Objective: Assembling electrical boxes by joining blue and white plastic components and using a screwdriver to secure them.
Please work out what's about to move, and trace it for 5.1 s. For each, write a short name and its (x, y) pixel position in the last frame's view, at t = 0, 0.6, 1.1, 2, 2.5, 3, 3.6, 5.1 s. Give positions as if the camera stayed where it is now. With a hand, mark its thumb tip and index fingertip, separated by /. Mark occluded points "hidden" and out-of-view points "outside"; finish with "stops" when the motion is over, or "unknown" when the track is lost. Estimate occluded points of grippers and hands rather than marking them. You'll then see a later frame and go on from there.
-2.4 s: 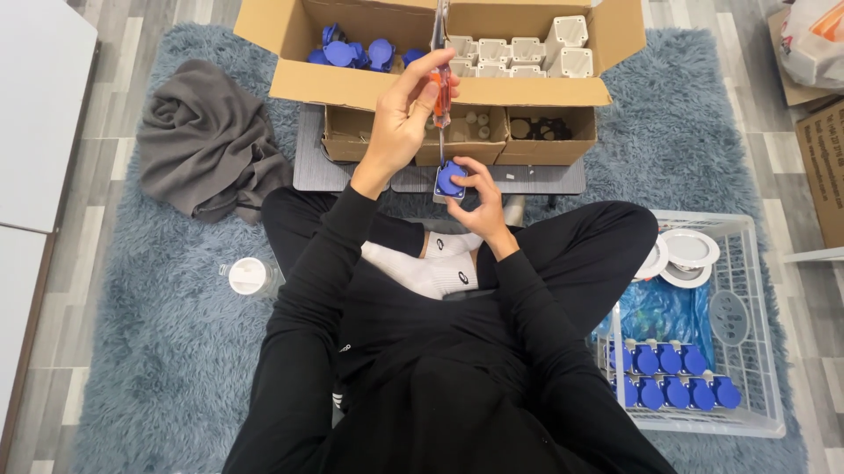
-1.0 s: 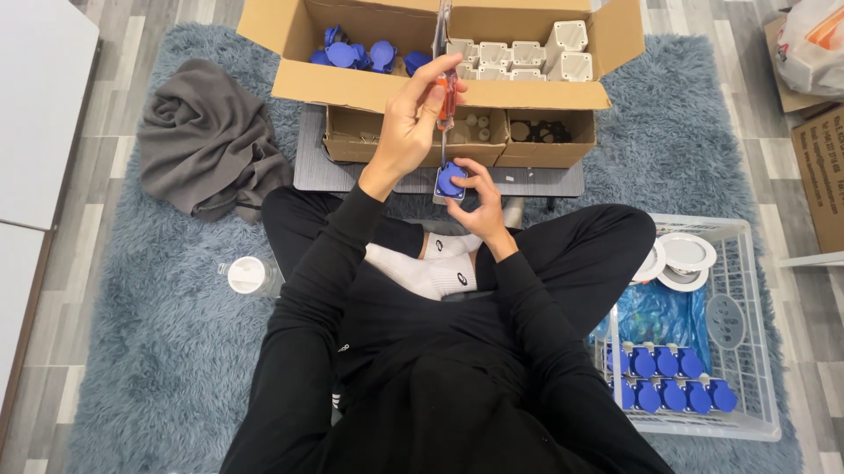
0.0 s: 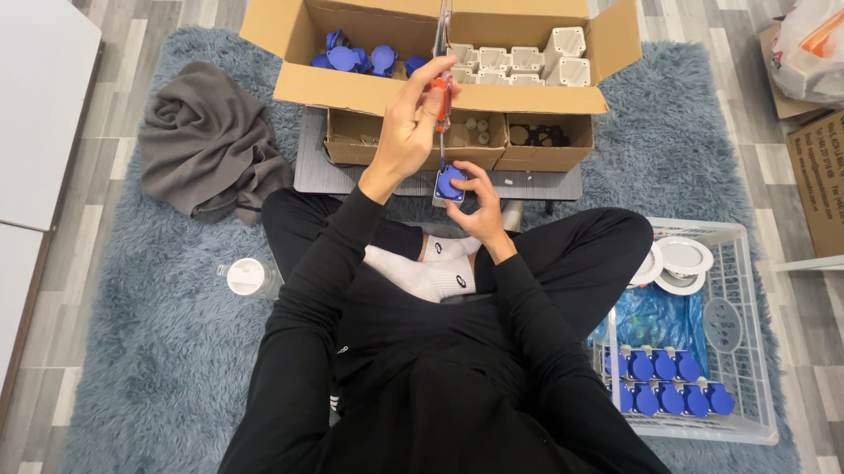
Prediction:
orange-handled screwdriver: (443, 117) (441, 116) (442, 114) (442, 114) (441, 113) (443, 114) (444, 117) (434, 261)
left hand: (440, 93)/(452, 60) (460, 103)/(454, 64) (460, 105)/(454, 65) (459, 105)/(453, 65) (454, 99)/(453, 62) (450, 98)/(454, 62) (444, 97)/(453, 62) (460, 285)/(476, 246)

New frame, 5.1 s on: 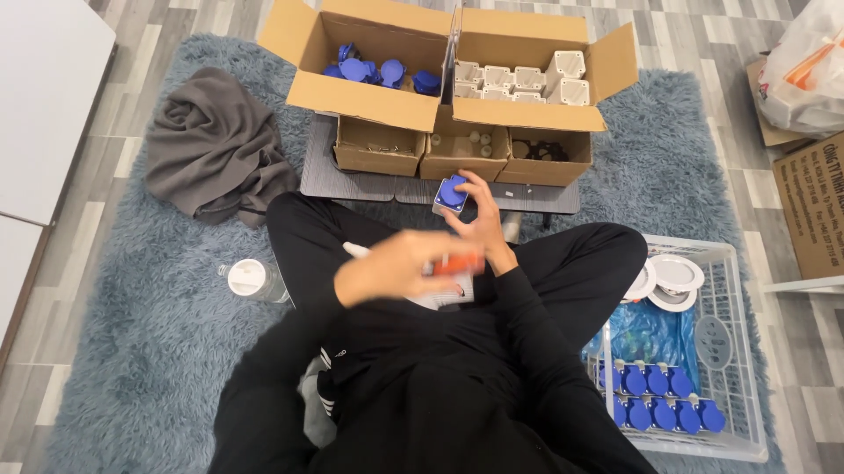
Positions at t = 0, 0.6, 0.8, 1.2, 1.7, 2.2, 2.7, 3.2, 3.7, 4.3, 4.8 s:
orange-handled screwdriver: (437, 267) (440, 339) (441, 332) (433, 330) stops
white electrical box with blue cover: (451, 196) (468, 234) (472, 239) (450, 278) (444, 277) (446, 283) (451, 279) stops
left hand: (460, 292)/(477, 255) (462, 347)/(462, 334) (462, 337)/(463, 328) (423, 258)/(444, 261) (436, 276)/(438, 256) (432, 270)/(448, 268) (451, 300)/(448, 257) (450, 299)/(448, 260) (442, 282)/(445, 262) (444, 294)/(443, 257) (446, 289)/(451, 257)
right hand: (441, 209)/(455, 186) (459, 242)/(481, 214) (463, 249)/(485, 222) (443, 291)/(460, 259) (445, 295)/(457, 254) (444, 303)/(449, 266) (455, 289)/(461, 258) (454, 294)/(460, 262) (447, 308)/(454, 262) (450, 302)/(458, 261) (446, 300)/(457, 262)

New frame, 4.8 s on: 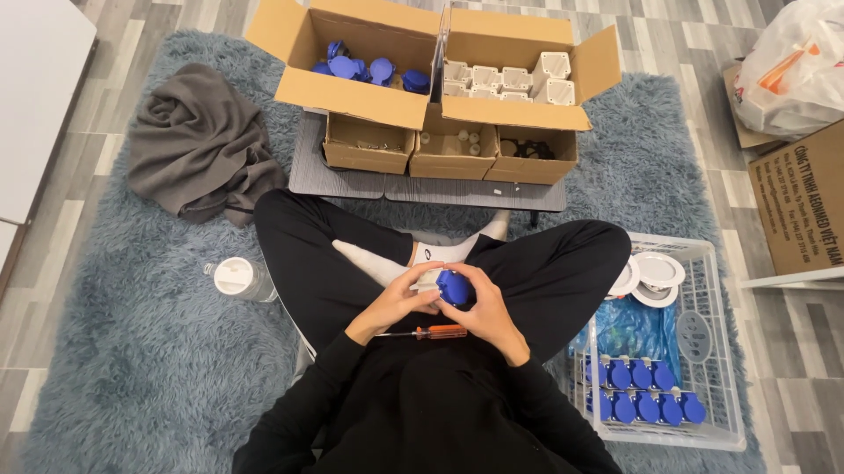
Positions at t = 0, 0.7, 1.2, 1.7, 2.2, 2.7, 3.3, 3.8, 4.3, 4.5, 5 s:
left hand: (437, 292)/(442, 261) (433, 295)/(440, 266) (422, 278)/(439, 265) (431, 297)/(430, 262) (438, 302)/(434, 262) (439, 303)/(437, 269) (435, 291)/(441, 267) (442, 315)/(441, 273) (438, 303)/(439, 268) (436, 289)/(442, 275) (448, 318)/(444, 276)
right hand: (437, 304)/(448, 265) (433, 304)/(446, 276) (436, 309)/(443, 280) (440, 308)/(453, 269) (444, 305)/(455, 266) (458, 285)/(455, 259) (441, 312)/(444, 273) (461, 284)/(450, 268) (438, 315)/(445, 270) (437, 317)/(440, 279) (447, 297)/(450, 267)

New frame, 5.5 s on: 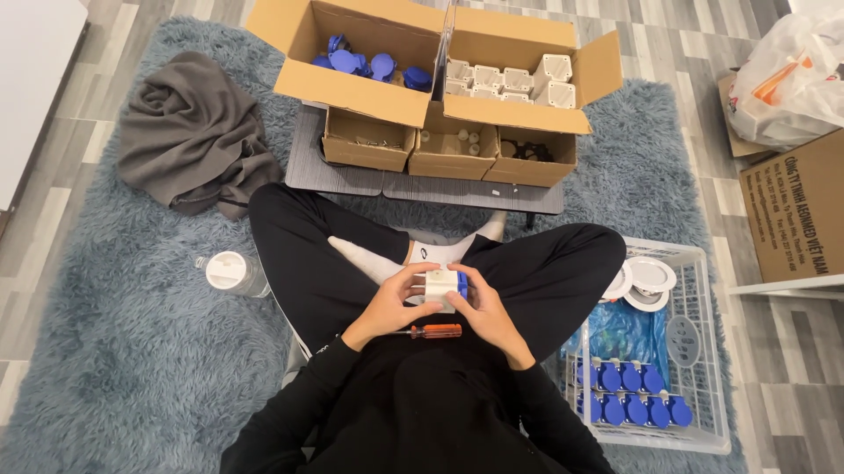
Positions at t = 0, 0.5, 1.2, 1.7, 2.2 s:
white electrical box with blue cover: (446, 288) (442, 288) (449, 296) (484, 323) (694, 389)
left hand: (443, 309)/(439, 265) (438, 304)/(438, 268) (435, 295)/(444, 277) (478, 345)/(486, 317) (464, 337)/(473, 315)
right hand: (447, 297)/(448, 268) (441, 312)/(446, 267) (448, 318)/(458, 275) (484, 329)/(489, 299) (684, 379)/(703, 380)

